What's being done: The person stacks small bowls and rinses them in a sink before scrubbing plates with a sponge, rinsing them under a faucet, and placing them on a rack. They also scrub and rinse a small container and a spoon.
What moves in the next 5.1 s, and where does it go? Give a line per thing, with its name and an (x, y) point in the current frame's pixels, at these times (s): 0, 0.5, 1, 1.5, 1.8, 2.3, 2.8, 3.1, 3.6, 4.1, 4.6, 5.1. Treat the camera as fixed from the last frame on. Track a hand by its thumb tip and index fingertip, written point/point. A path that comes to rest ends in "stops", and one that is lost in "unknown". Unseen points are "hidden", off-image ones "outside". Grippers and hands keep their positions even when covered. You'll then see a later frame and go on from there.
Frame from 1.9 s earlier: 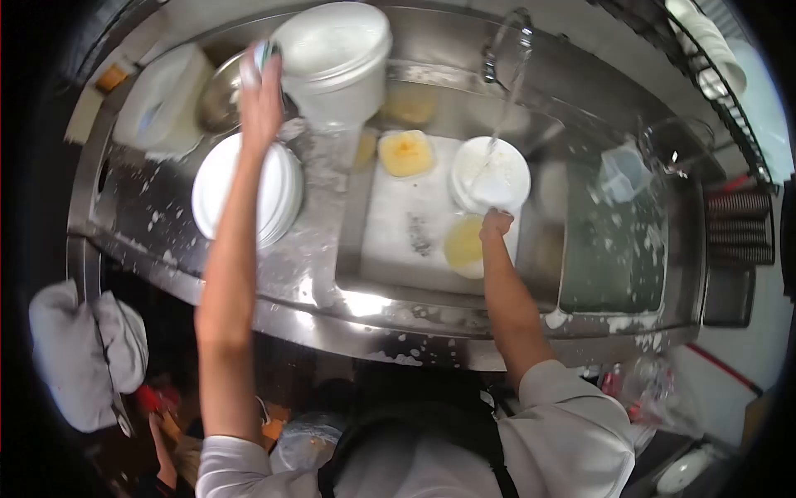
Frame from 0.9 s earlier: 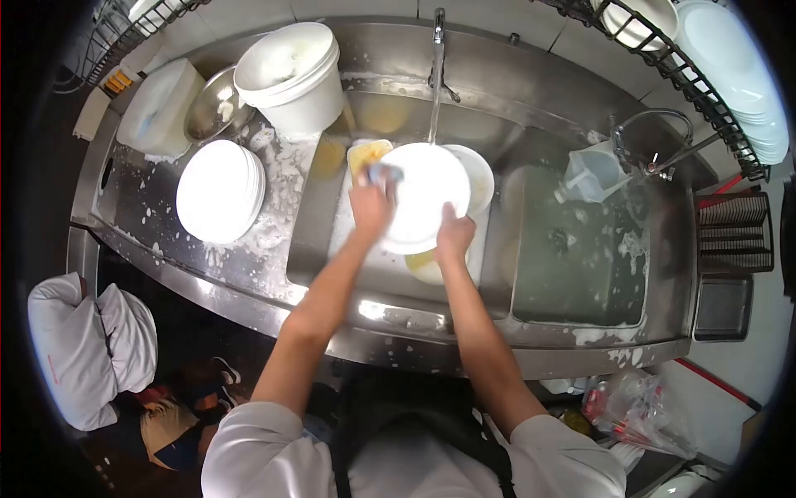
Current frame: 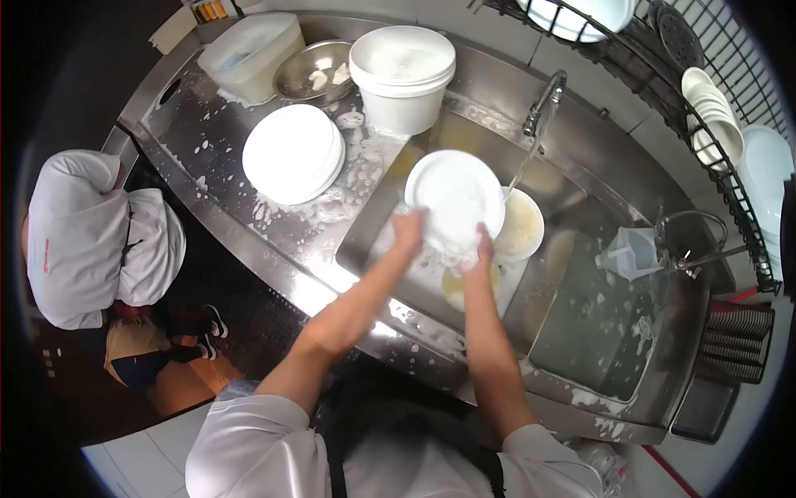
blue and green sponge: (405, 214) (365, 182) (329, 204) (289, 230) (343, 77) (414, 158) (466, 226) (494, 234) (501, 204) (456, 210) (406, 218) (356, 227)
round white plate: (455, 200) (423, 194) (394, 192) (315, 159) (289, 150) stops
round white plate: (515, 224) (515, 224) (515, 224) (515, 224) (515, 224) (508, 218) (459, 204) (466, 219) (464, 216) (476, 214) (423, 194) (363, 161)
left hand: (430, 211)/(428, 206) (393, 198)/(385, 188) (351, 186)/(371, 186) (277, 214)/(304, 209) (348, 65)/(355, 59) (410, 70)/(408, 66) (465, 228)/(467, 209) (485, 231)/(491, 215) (502, 222)/(503, 207) (449, 195)/(445, 190) (383, 192)/(382, 190) (347, 201)/(355, 200)
right hand: (475, 231)/(467, 225) (454, 215)/(450, 211) (423, 211)/(426, 205) (344, 155)/(348, 168) (456, 202)/(458, 203) (508, 237)/(512, 240) (502, 217)/(490, 228) (512, 231)/(498, 243) (520, 232)/(502, 245) (507, 227)/(502, 227) (449, 205)/(446, 203) (389, 170)/(390, 171)

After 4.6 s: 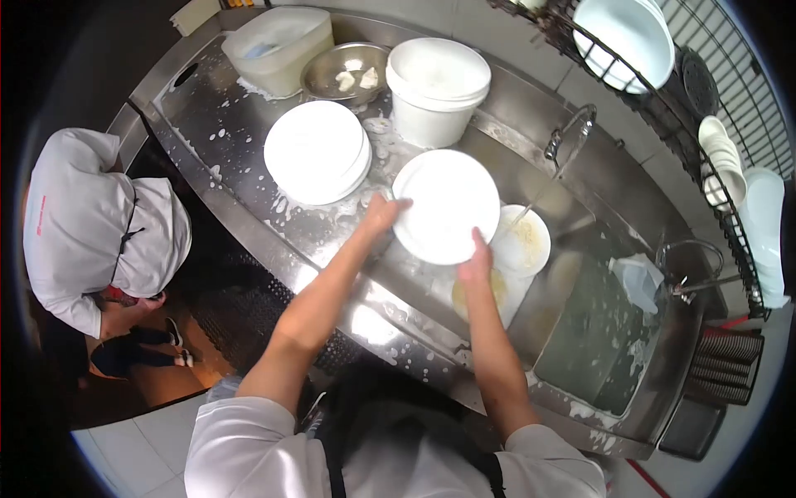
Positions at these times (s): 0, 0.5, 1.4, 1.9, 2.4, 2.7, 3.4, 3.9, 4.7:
blue and green sponge: (432, 230) (382, 234) (304, 147) (295, 121) (330, 121) (316, 86) (452, 54) (503, 221) hidden
round white plate: (445, 207) (389, 168) (312, 146) stops
round white plate: (519, 240) (519, 240) (519, 240) (519, 240) (520, 243) (517, 245) (508, 211) (461, 234) (445, 191)
left hand: (412, 202)/(408, 200) (376, 207)/(382, 207) (310, 146)/(312, 135) (302, 134)/(305, 121) (335, 131)/(337, 122) (319, 90)/(316, 80) (455, 74)/(454, 60) (497, 233)/(503, 220) (414, 214)/(406, 207)
right hand: (473, 220)/(468, 217) (421, 181)/(420, 182) (437, 188)/(444, 182) (520, 272)/(528, 280) (517, 269)/(518, 272) (517, 267)/(519, 261) (526, 205)/(528, 206) (512, 242)/(504, 248) (460, 221)/(454, 219)

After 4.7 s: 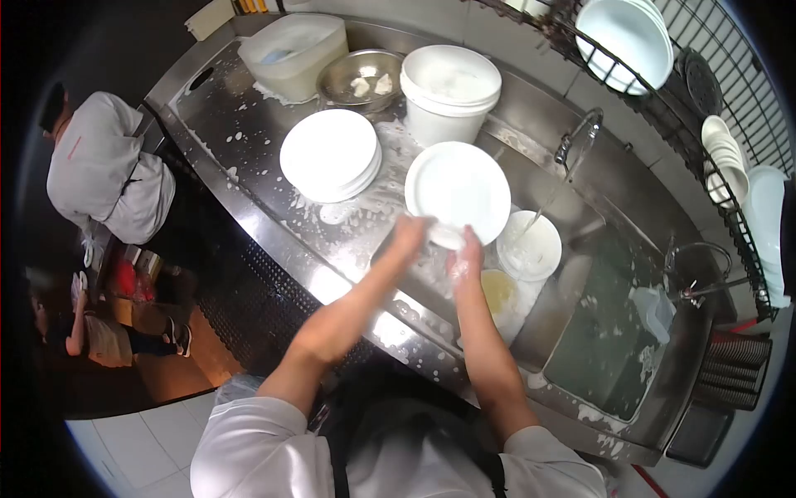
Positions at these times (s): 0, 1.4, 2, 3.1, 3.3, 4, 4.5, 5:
blue and green sponge: hidden (364, 83) hidden hidden hidden (300, 158) (311, 164) (394, 190)
round white plate: (458, 194) (329, 151) (329, 151) (329, 151) (329, 151) hidden hidden hidden
round white plate: (529, 244) (529, 246) (513, 226) (501, 215) (454, 208) (327, 147) stops
left hand: (428, 215)/(420, 209) (351, 73)/(378, 70) (453, 100)/(442, 97) (473, 210)/(466, 202) (429, 204)/(425, 200) (310, 162)/(298, 153) (312, 166)/(318, 153) (438, 91)/(434, 86)
right hand: (473, 223)/(467, 222) (530, 275)/(531, 279) (524, 246)/(524, 245) (513, 241)/(509, 237) (482, 224)/(477, 219) (371, 160)/(392, 154) (530, 279)/(535, 280) (524, 270)/(521, 272)

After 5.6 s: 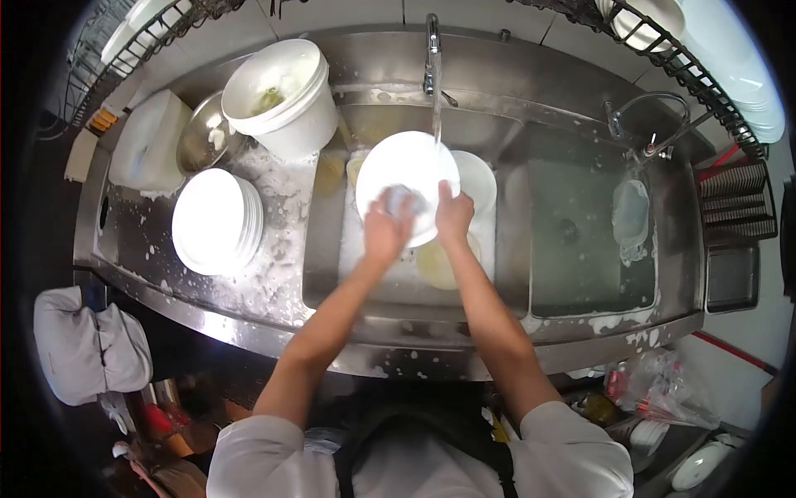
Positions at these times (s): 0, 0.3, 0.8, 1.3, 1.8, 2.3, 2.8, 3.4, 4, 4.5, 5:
blue and green sponge: (400, 202) (396, 212) (326, 212) (279, 277) (256, 224) (316, 202) (381, 182) (456, 208) (356, 231) (382, 240) (277, 219)
round white plate: (407, 188) (423, 202) (391, 198) (296, 208) (209, 220) stops
round white plate: (470, 187) (470, 187) (470, 187) (470, 187) (470, 187) (457, 186) (423, 183) (438, 201) (417, 202) (399, 185) (340, 258)
left hand: (403, 202)/(397, 184) (410, 215)/(407, 196) (353, 208)/(355, 201) (270, 252)/(272, 242) (240, 205)/(253, 201) (289, 106)/(283, 99) (386, 193)/(381, 171) (456, 221)/(460, 198) (381, 220)/(379, 214) (370, 213)/(366, 202) (287, 246)/(306, 226)
right hand: (442, 184)/(442, 192) (455, 193)/(450, 206) (420, 207)/(414, 203) (319, 218)/(323, 208) (340, 190)/(343, 196) (466, 211)/(472, 216) (450, 192)/(448, 189) (490, 195)/(478, 203) (449, 215)/(440, 208) (426, 211)/(420, 208) (371, 240)/(368, 235)

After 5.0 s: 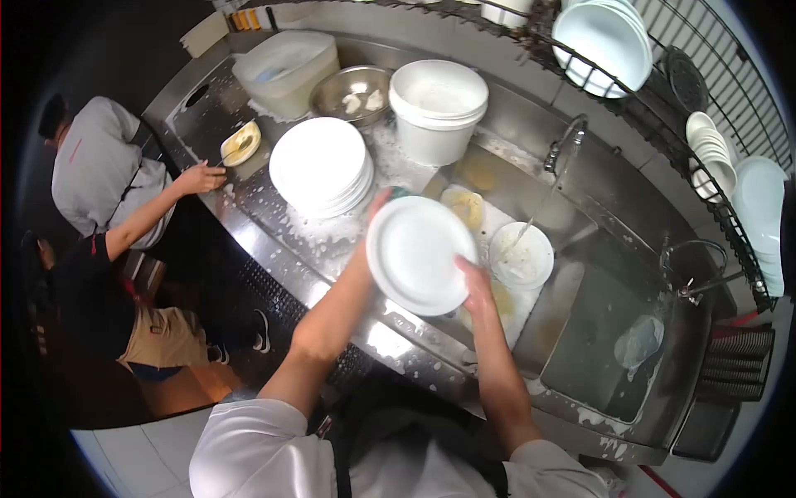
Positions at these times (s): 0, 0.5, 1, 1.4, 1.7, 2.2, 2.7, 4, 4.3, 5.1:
blue and green sponge: (398, 194) (307, 177) (391, 140) (459, 117) (473, 228) (472, 204) hidden hidden (422, 61) (494, 219)
round white plate: (422, 255) (323, 161) (323, 162) (323, 162) (323, 162) (323, 162) (323, 162) hidden hidden hidden
round white plate: (521, 255) (521, 255) (520, 259) (505, 238) (493, 250) (501, 256) (446, 213) (319, 157) stops
round white plate: hidden hidden hidden (527, 258) (527, 258) (527, 258) (527, 258) (519, 255) (513, 244) (486, 266)
left hand: (397, 219)/(415, 214) (289, 151)/(309, 147) (436, 122)/(434, 120) (500, 135)/(490, 115) (493, 236)/(497, 221) (495, 225)/(488, 211) (417, 213)/(413, 208) (425, 120)/(422, 119) (451, 79)/(447, 66) (512, 251)/(515, 224)
right hand: (457, 254)/(453, 250) (375, 166)/(377, 171) (520, 277)/(526, 289) (507, 251)/(504, 249) (523, 261)/(517, 264) (539, 266)/(533, 265) (472, 229)/(466, 224) (517, 278)/(518, 287) (519, 259)/(516, 259) (537, 266)/(528, 274)

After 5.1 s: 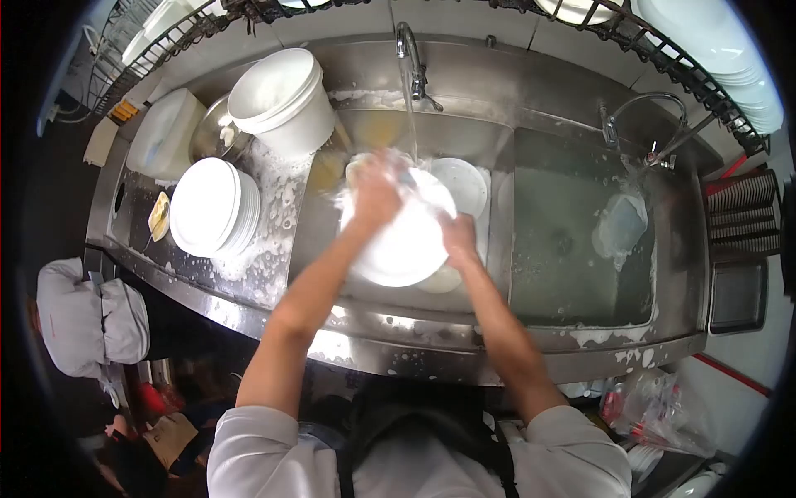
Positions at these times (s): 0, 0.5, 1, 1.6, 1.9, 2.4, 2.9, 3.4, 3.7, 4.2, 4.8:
blue and green sponge: (397, 173) hidden hidden (277, 93) (277, 93) (277, 93) (277, 93) hidden hidden hidden hidden
stack of white plates: (216, 209) (216, 209) (216, 209) (216, 209) (215, 212) (235, 228) (300, 252) (571, 241) (573, 239) (553, 233) (549, 211)
round white plate: (399, 227) (406, 181) (364, 237) (259, 192) (204, 206) (224, 225) (294, 250) (579, 238) (581, 233) (557, 230) (550, 209)
left hand: (410, 202)/(401, 173) (381, 207)/(376, 199) (327, 200)/(346, 195) (169, 148)/(175, 144) (174, 190)/(190, 193) (196, 218)/(214, 218) (239, 224)/(268, 222) (560, 188)/(552, 198) (556, 192)/(561, 205) (509, 225)/(519, 229) (541, 231)/(548, 234)
right hand: (445, 205)/(443, 216) (430, 210)/(425, 210) (401, 226)/(401, 222) (277, 183)/(284, 176) (228, 195)/(249, 185) (245, 214)/(280, 210) (345, 240)/(348, 235) (593, 237)/(571, 233) (590, 241)/(576, 238) (572, 251)/(565, 244) (549, 257)/(544, 253)

